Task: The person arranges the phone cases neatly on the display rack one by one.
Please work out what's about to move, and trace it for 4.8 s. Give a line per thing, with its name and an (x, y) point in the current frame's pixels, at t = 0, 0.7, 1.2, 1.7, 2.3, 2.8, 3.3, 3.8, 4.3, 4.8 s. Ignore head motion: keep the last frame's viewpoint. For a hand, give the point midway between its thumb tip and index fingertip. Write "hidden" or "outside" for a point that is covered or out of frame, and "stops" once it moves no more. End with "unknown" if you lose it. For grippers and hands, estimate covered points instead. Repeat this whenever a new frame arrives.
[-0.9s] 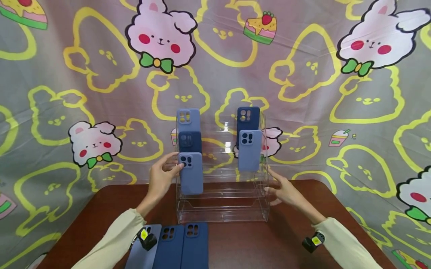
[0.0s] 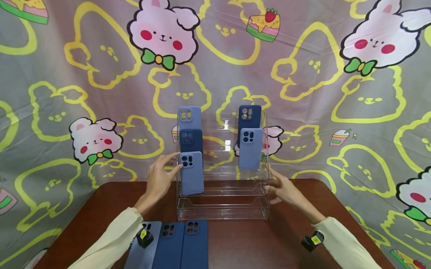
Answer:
light blue phone case: (143, 249) (143, 249) (143, 249) (143, 247) (143, 248) (138, 241) (149, 217) (179, 186) (204, 173) (227, 167)
left hand: (180, 159) (172, 165) (154, 189) (146, 227) (144, 233) (137, 219) (143, 193) (169, 165) (194, 155) (218, 151)

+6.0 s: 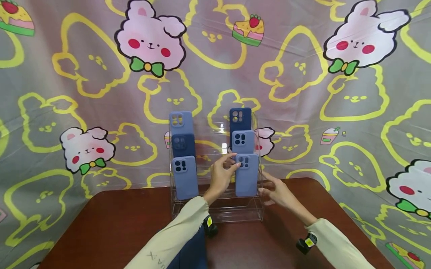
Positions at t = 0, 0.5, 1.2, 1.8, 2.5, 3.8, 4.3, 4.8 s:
dark blue phone case: (174, 262) (174, 262) (174, 262) (174, 262) (163, 256) (155, 234) (166, 198) (181, 192)
left hand: (239, 159) (239, 162) (227, 181) (190, 203) (161, 239) (152, 214) (157, 184) (171, 180)

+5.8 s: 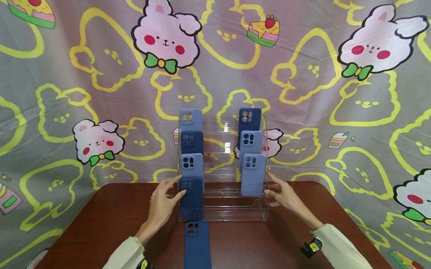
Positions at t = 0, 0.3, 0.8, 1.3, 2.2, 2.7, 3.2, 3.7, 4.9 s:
dark blue phone case: (197, 247) (197, 247) (197, 247) (197, 247) (197, 252) (196, 253) (207, 240) (235, 190) hidden
left hand: (183, 183) (179, 186) (178, 201) (186, 232) (193, 242) (191, 238) (203, 216) (225, 174) unknown

